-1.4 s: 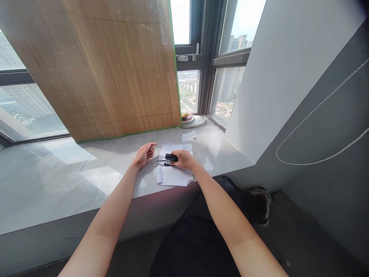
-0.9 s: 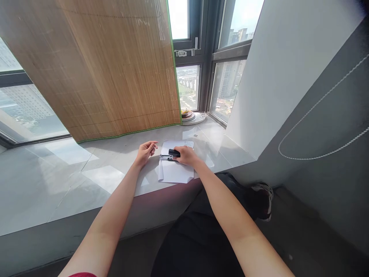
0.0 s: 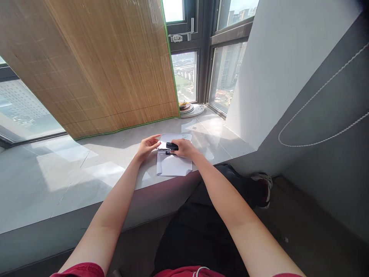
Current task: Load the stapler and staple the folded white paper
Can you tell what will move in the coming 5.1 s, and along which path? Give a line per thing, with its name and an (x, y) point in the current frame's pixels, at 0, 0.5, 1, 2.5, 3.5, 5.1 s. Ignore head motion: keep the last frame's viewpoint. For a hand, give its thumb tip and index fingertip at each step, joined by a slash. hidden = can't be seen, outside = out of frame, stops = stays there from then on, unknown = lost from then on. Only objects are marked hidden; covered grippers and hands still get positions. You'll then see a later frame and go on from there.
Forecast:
black stapler with orange button: (174, 148) (173, 148) (173, 148) (170, 153) (202, 135) (194, 141)
folded white paper: (175, 157) (175, 157) (175, 157) (175, 157) (180, 161) (178, 166)
left hand: (161, 143)/(161, 138) (165, 150)/(165, 149) (166, 152)/(165, 150) (165, 156)/(166, 149) (165, 147)/(167, 145) (165, 146)/(168, 145)
right hand: (172, 152)/(172, 148) (172, 151)/(172, 148) (172, 151)/(172, 148) (167, 159)/(167, 152) (196, 138)/(196, 131) (187, 145)/(185, 140)

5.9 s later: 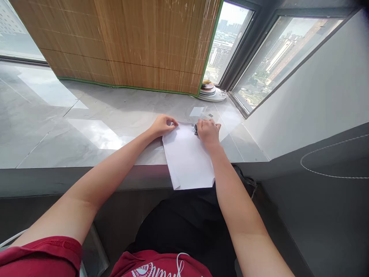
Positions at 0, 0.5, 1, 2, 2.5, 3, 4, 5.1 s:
black stapler with orange button: (201, 130) (200, 129) (199, 129) (200, 130) (200, 130) (210, 125) (176, 135) (215, 131)
folded white paper: (188, 155) (188, 155) (188, 156) (188, 156) (185, 156) (188, 148) (180, 145) (217, 142)
left hand: (175, 127)/(178, 127) (173, 127)/(178, 126) (173, 127)/(178, 127) (173, 127)/(178, 127) (173, 127)/(177, 127) (171, 126)/(175, 126) (156, 109)/(158, 110) (154, 108)/(155, 110)
right hand: (199, 119)/(197, 131) (200, 119)/(198, 131) (200, 121)/(198, 132) (198, 122)/(195, 130) (201, 117)/(196, 121) (210, 126)/(210, 122) (205, 125)/(211, 132) (214, 140)/(213, 130)

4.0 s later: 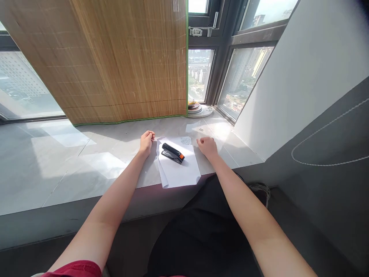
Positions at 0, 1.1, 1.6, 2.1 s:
black stapler with orange button: (173, 153) (207, 144) (211, 144) (211, 144)
folded white paper: (178, 162) (211, 153) (214, 154) (214, 154)
right hand: (197, 140)/(202, 145) (207, 152)/(204, 143) (222, 138)/(228, 142) (197, 134)/(194, 132)

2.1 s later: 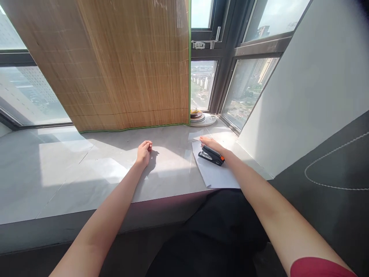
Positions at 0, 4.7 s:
left hand: (151, 144)/(151, 144) (125, 149)/(127, 155)
right hand: (199, 144)/(197, 142) outside

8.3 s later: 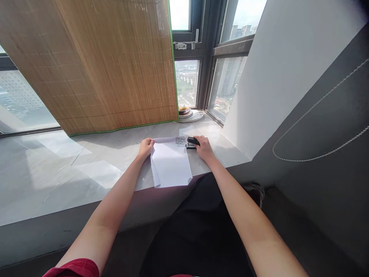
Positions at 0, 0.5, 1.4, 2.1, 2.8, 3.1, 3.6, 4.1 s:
black stapler with orange button: (194, 142) (192, 143) (191, 146) (185, 146) stops
folded white paper: (171, 162) (175, 163) (177, 173) (182, 176) (184, 176) stops
left hand: (154, 141)/(155, 143) (162, 146)/(162, 141) (179, 163)/(186, 153) (181, 164)/(188, 153) stops
right hand: (197, 144)/(192, 138) (194, 145)/(189, 137) (193, 146)/(185, 141) (188, 147)/(179, 140) (188, 148)/(179, 142) (188, 148)/(179, 142) (187, 149)/(179, 143) (184, 150)/(177, 147)

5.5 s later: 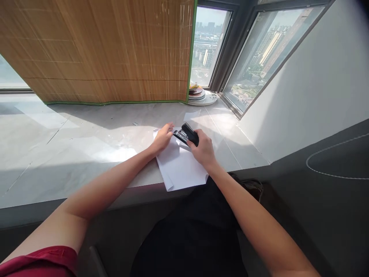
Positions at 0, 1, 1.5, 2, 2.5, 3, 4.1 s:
black stapler with orange button: (188, 135) (181, 143) (181, 142) (180, 142) (179, 145) (176, 150) (176, 150)
left hand: (170, 134)/(174, 123) (163, 120)/(171, 123) (163, 118)/(170, 123) (151, 113)/(160, 118) (152, 113)/(160, 118) (160, 124)/(168, 124) (144, 109)/(157, 113)
right hand: (189, 142)/(190, 136) (182, 149)/(184, 142) (194, 138)/(190, 143) (191, 140)/(186, 142) (182, 147)/(178, 139) (177, 144)/(167, 140) (161, 127)/(154, 124)

